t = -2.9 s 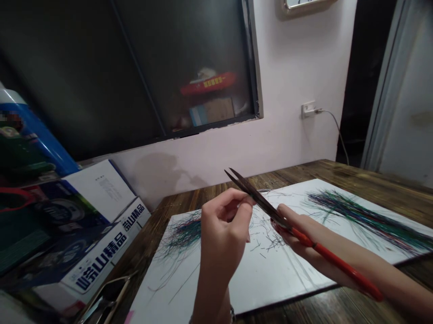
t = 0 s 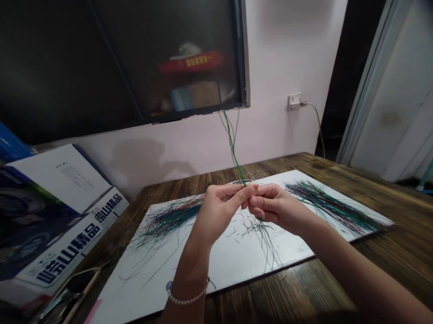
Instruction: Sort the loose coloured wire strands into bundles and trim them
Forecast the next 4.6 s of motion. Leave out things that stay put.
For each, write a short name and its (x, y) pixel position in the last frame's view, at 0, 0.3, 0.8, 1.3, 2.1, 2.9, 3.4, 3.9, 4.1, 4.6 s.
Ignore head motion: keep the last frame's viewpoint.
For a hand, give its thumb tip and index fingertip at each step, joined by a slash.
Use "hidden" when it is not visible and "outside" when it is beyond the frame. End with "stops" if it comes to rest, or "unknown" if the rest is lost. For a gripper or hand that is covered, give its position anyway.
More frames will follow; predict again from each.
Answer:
red-handled scissors: (274, 203) (274, 203) (274, 203) (274, 203) (274, 203) (273, 206) (272, 194) (272, 163) (286, 160) (304, 190)
bundle of green wire strands: (244, 184) (233, 180) (212, 175) (192, 171) (162, 170) (132, 177) (136, 176) (128, 182) (118, 186) (90, 198)
left hand: (255, 190)/(256, 210) (240, 180)/(246, 190) (223, 173)/(225, 180) (202, 170)/(206, 176) (175, 168)/(182, 169) (148, 172)/(157, 172) (150, 170)/(157, 170) (140, 173)/(147, 173) (123, 177)/(133, 174) (96, 184)/(112, 178)
right hand: (248, 198)/(244, 210) (245, 208)/(239, 219) (236, 222)/(230, 235) (232, 226)/(224, 237) (242, 197)/(237, 207) (287, 214)/(284, 209) (279, 201)/(286, 202) (264, 179)/(270, 180) (267, 180)/(266, 172) (281, 210)/(283, 225)

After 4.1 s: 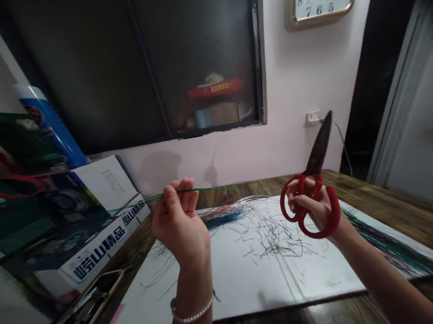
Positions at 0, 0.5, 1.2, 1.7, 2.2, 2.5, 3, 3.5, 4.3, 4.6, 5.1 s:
red-handled scissors: (312, 178) (335, 211) (276, 250) (282, 239) (284, 235) (284, 234) (285, 234) (276, 248) (266, 264) (267, 265) (271, 262)
bundle of green wire strands: (165, 193) (151, 203) (154, 204) (162, 207) (162, 206) (162, 205) (164, 207) (171, 191) (177, 182) (174, 182) (161, 188)
left hand: (170, 186)/(176, 184) (157, 192)/(165, 187) (165, 193)/(170, 188) (173, 194)/(177, 188) (173, 193)/(178, 188) (174, 193)/(179, 188) (175, 194)/(179, 188) (187, 183)/(190, 182) (200, 182)/(203, 186) (197, 182)/(201, 186) (178, 184)/(181, 185)
right hand: (291, 197)/(290, 189) (311, 230)/(313, 246) (270, 259)/(267, 273) (273, 245)/(284, 275) (278, 243)/(283, 269) (277, 241)/(284, 270) (274, 241)/(290, 268) (268, 262)/(277, 277) (258, 280)/(272, 300) (256, 274)/(276, 309) (257, 262)/(292, 319)

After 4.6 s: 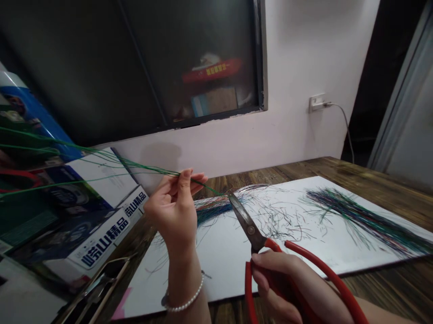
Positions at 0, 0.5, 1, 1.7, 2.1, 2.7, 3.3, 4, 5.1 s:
red-handled scissors: (266, 252) (270, 249) (273, 224) (300, 209) (293, 209) (268, 208) stops
bundle of green wire strands: (166, 172) (151, 178) (162, 174) (203, 176) (198, 175) (234, 178) (239, 182) (248, 185) (248, 177)
left hand: (191, 170)/(196, 176) (170, 173)/(174, 174) (182, 172)/(184, 175) (213, 179)/(213, 184) (209, 176)/(211, 180) (245, 189)/(251, 200) (252, 185)/(257, 192) (261, 195)/(261, 202) (245, 193)/(246, 194)
right hand: (255, 260)/(274, 294) (255, 250)/(290, 303) (263, 233)/(281, 244) (306, 217)/(306, 213) unknown

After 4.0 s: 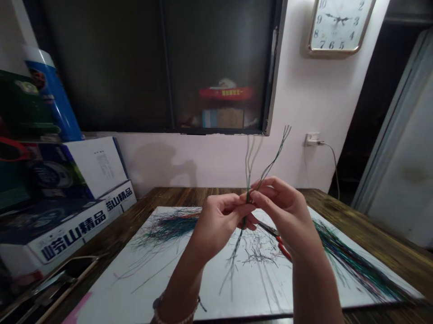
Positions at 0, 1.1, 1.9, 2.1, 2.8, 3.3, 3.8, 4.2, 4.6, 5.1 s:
bundle of green wire strands: (248, 196) (248, 190) (249, 189) (243, 190) (244, 192) (245, 194) (242, 190) (238, 186) (237, 188) (225, 188)
left hand: (258, 208)/(257, 214) (242, 204)/(242, 206) (248, 201)/(251, 205) (245, 198)/(246, 201) (246, 203)/(245, 203) (250, 203)/(248, 206) (246, 202)/(245, 203) (242, 201)/(241, 203) (238, 199)/(238, 207) (228, 194)/(225, 199)
right hand: (253, 191)/(254, 193) (246, 190)/(242, 196) (251, 186)/(246, 179) (247, 188)/(246, 184) (246, 195)/(246, 195) (249, 193)/(252, 198) (246, 191)/(248, 195) (242, 198)/(237, 197) (240, 200)/(233, 199) (240, 203)/(230, 199)

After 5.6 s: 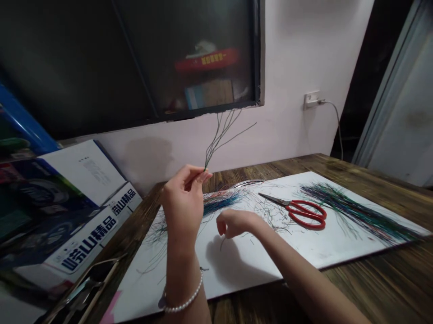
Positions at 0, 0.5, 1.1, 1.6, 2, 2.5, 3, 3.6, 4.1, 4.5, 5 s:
bundle of green wire strands: (205, 168) (208, 166) (210, 168) (209, 168) (208, 165) (212, 163) (229, 163) (255, 154) (260, 153) stops
short piece of wire: (222, 243) hidden hidden hidden hidden hidden (239, 168) (250, 155) (252, 158) hidden hidden
left hand: (208, 173)/(208, 176) (212, 173)/(212, 175) (213, 174)/(212, 175) (212, 173)/(212, 174) (211, 171)/(211, 171) (215, 171)/(214, 170) (227, 172)/(227, 168) (247, 171)/(246, 166) (248, 168)/(247, 148) (249, 172)/(253, 151) (249, 172)/(254, 157)
right hand: (229, 237)/(221, 238) (220, 249)/(218, 247) (221, 245)/(220, 243) (223, 248)/(217, 243) (221, 242)/(215, 240) (231, 195)/(222, 197) (241, 176)/(242, 175) (249, 161)/(257, 157) (253, 152)/(258, 162) (253, 154)/(260, 161) (252, 158)/(258, 161)

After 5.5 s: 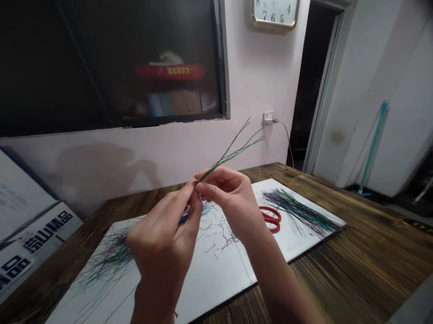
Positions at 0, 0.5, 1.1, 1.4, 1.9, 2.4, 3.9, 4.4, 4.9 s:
bundle of green wire strands: (202, 179) (197, 182) (202, 187) (210, 191) (204, 188) (201, 192) (203, 198) (193, 198) (192, 197)
left hand: (196, 196)/(199, 185) (193, 197)/(199, 188) (186, 198)/(198, 193) (194, 203)/(202, 200) (191, 199)/(199, 199) (186, 201)/(195, 196) (182, 213)/(198, 210) (180, 205)/(190, 201) (181, 206)/(190, 201)
right hand: (193, 187)/(198, 183) (200, 190)/(213, 184) (198, 199)/(221, 183) (209, 200)/(231, 185) (203, 191)/(221, 180) (207, 210)/(208, 214) (210, 200)/(210, 206) (204, 200)/(196, 204) (201, 198)/(195, 201)

